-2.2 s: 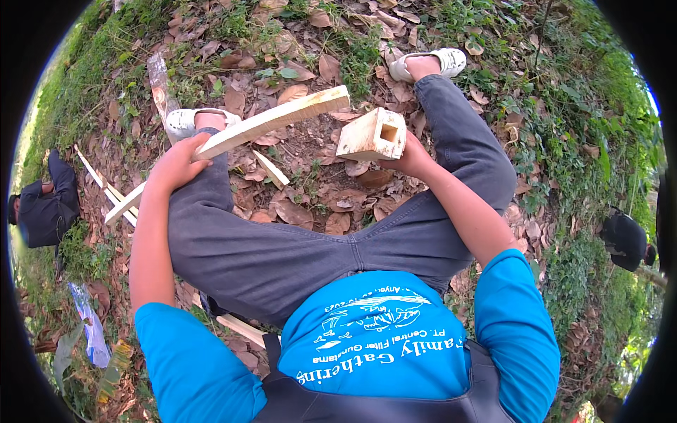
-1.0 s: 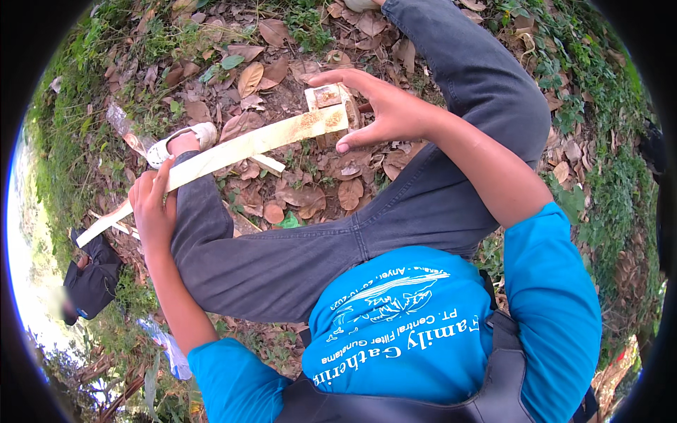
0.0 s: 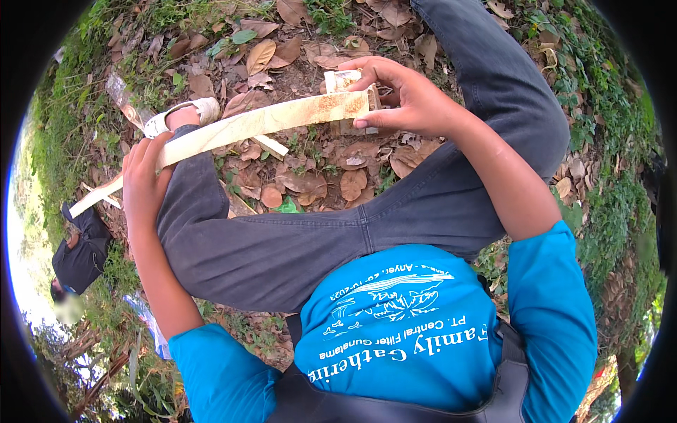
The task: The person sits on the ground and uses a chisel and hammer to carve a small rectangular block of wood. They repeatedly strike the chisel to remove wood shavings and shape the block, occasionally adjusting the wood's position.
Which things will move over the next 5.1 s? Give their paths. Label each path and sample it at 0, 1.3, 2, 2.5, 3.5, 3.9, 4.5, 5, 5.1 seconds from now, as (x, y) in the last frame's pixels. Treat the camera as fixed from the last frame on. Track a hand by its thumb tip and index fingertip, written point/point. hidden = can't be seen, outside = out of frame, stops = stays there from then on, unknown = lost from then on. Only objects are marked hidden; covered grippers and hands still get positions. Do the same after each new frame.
long wooden stick with bark on one side: (201, 141) (154, 159) (223, 121) (288, 70) (300, 69) (301, 69) (168, 151) stops
blue-handled chisel: hidden hidden hidden hidden (498, 196) (600, 188) (375, 134) (373, 87) (374, 91)
left hand: (164, 166)/(167, 136) (339, 88)/(291, 94) (309, 79)/(275, 88) (286, 73)/(257, 79) (293, 80)/(285, 62) (304, 73)/(265, 71) (339, 97)/(292, 92) (321, 117)/(284, 87) (311, 118)/(286, 85)
right hand: (360, 122)/(359, 91) (428, 90)/(425, 55) (471, 208)/(474, 206) (472, 195)/(471, 194) (523, 184)/(523, 174) (583, 205)/(602, 178) (399, 120)/(405, 15) (361, 27)/(392, 20) (365, 22)/(393, 23)

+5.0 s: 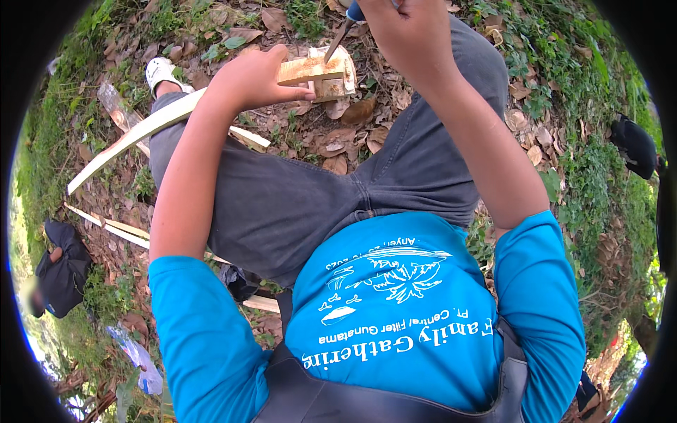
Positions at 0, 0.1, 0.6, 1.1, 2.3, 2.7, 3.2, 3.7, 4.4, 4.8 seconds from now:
long wooden stick with bark on one side: (169, 115) (167, 113) (163, 116) (146, 133) (212, 111) (178, 118) (158, 121) (150, 104) (140, 106) (138, 108)
wooden block with a square hole: (332, 79) (332, 79) (332, 79) (332, 79) (335, 65) (334, 64) (338, 67) (338, 67) (338, 67) (331, 73)
blue-handled chisel: (354, 14) (355, 13) (378, 15) (381, 12) (367, 56) (368, 50) (403, 24) (385, 34) (377, 38) (366, 51)
left hand: (306, 86)/(273, 67) (297, 90)/(275, 65) (275, 90)/(266, 75) (263, 96)/(267, 86) (273, 106)/(272, 101) (292, 98)/(272, 78) (257, 101)/(264, 91) (257, 90)/(264, 83) (256, 91)/(259, 86) (250, 92)/(257, 85)
right hand: outside outside outside outside (334, 73)/(340, 65) (333, 56)/(342, 61) (372, 7)/(379, 21) (352, 21)/(354, 32) (343, 28)/(354, 46) (338, 53)/(342, 51)

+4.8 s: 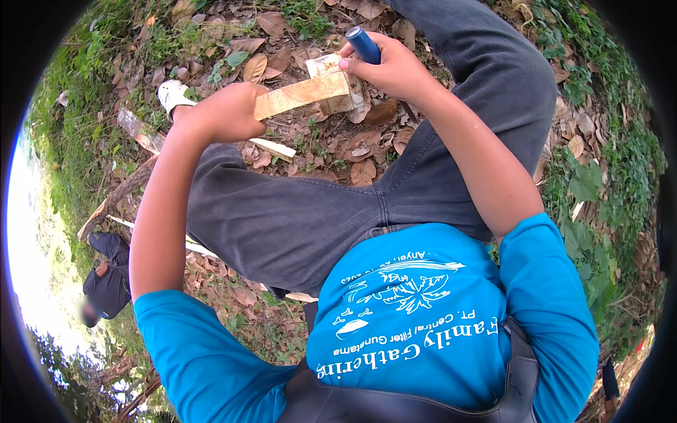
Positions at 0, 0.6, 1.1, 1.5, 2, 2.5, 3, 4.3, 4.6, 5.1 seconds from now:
long wooden stick with bark on one side: (150, 165) (149, 166) (152, 169) (152, 168) (164, 162) stops
blue-handled chisel: (371, 56) (372, 56) (375, 59) (376, 61) (381, 64) (383, 15) (328, 22) (366, 26) (371, 22) (362, 16)
left hand: (255, 122)/(262, 111) (259, 121)/(258, 111) (260, 120)/(263, 112) (261, 120)/(266, 110) (268, 116)/(273, 105) (267, 117)/(269, 107) (269, 116)/(270, 106) (268, 114)/(279, 96) (272, 110)/(267, 106) (273, 112)/(274, 103)
right hand: (339, 65)/(345, 58) (339, 63)/(344, 56) (341, 62)/(346, 56) (341, 62)/(345, 58) (346, 54)/(349, 52) outside outside/(299, 4) (302, 7)/(325, 43) outside/(332, 35) outside/(321, 37)

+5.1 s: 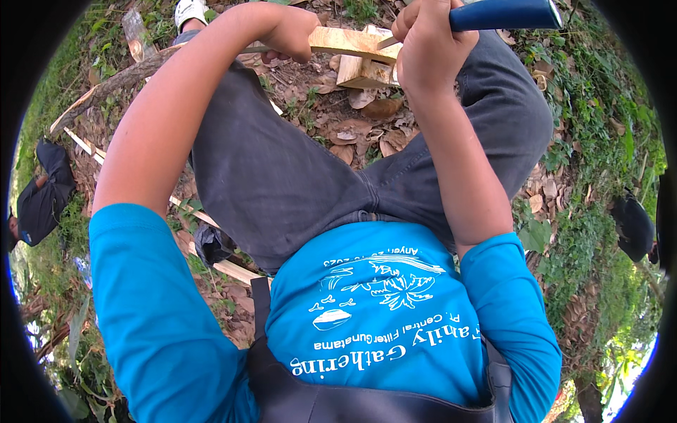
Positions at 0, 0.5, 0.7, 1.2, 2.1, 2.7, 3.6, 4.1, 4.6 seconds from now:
long wooden stick with bark on one side: (159, 61) (148, 64) (149, 66) (147, 68) (142, 72) (141, 69) (137, 75) stops
blue-handled chisel: (460, 18) (462, 39) (447, 61) (467, 20) (493, 18) (385, 41) (492, 53) (381, 40) hidden
left hand: (298, 57)/(300, 51) (296, 64)/(294, 57) (298, 66)/(295, 58) (298, 63)/(294, 57) (297, 62)/(292, 57) (298, 61)/(293, 55) (289, 67)/(287, 58) (295, 65)/(289, 60) (294, 64)/(286, 60)
right hand: outside/(419, 11) outside/(419, 18) (413, 29)/(417, 69) outside/(429, 13) outside/(426, 4) outside (467, 5)/(452, 36) outside outside

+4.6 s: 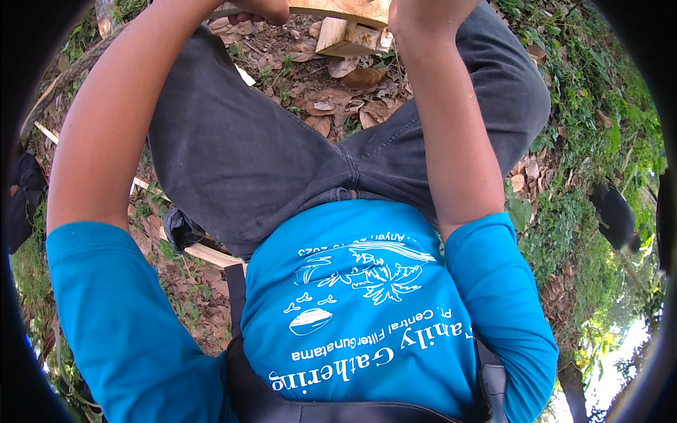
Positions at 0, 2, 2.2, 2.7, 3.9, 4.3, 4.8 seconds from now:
long wooden stick with bark on one side: (103, 49) outside outside outside (170, 13) (176, 20) (187, 53)
wooden block with a square hole: (352, 36) (358, 27) (355, 24) (371, 19) (322, 35) stops
blue-handled chisel: hidden (413, 33) (408, 31) (425, 24) (446, 23) (488, 37) (508, 57)
left hand: (272, 26)/(264, 22) (233, 3)/outside (226, 3)/outside (211, 10)/outside (283, 22)/(287, 16) (305, 20)/(301, 10) (293, 39)/(289, 29)
right hand: outside (380, 27)/(395, 23) (378, 24)/(384, 29) (393, 19)/(389, 22) (435, 11)/(432, 9) (484, 19)/(479, 10) (509, 45)/(504, 29)

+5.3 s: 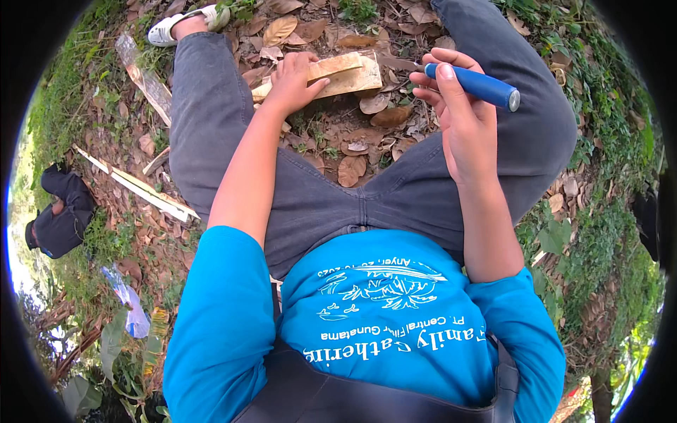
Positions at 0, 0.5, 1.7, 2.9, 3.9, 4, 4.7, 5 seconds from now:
long wooden stick with bark on one side: (262, 91) (270, 85) (274, 85) (212, 126) stops
blue-handled chisel: (446, 76) (393, 64) (366, 39) (371, 41) (373, 45) stops
left hand: (326, 80)/(314, 57) (347, 70)/(342, 56) (343, 61)/(335, 56) (329, 43)/(334, 22) (352, 45)/(362, 28) (353, 45)/(363, 30) stops
right hand: (443, 65)/(435, 50) (370, 56)/(370, 56) (338, 36)/(345, 42) (351, 42)/(351, 50) (351, 42)/(353, 43) (352, 43)/(353, 46) stops

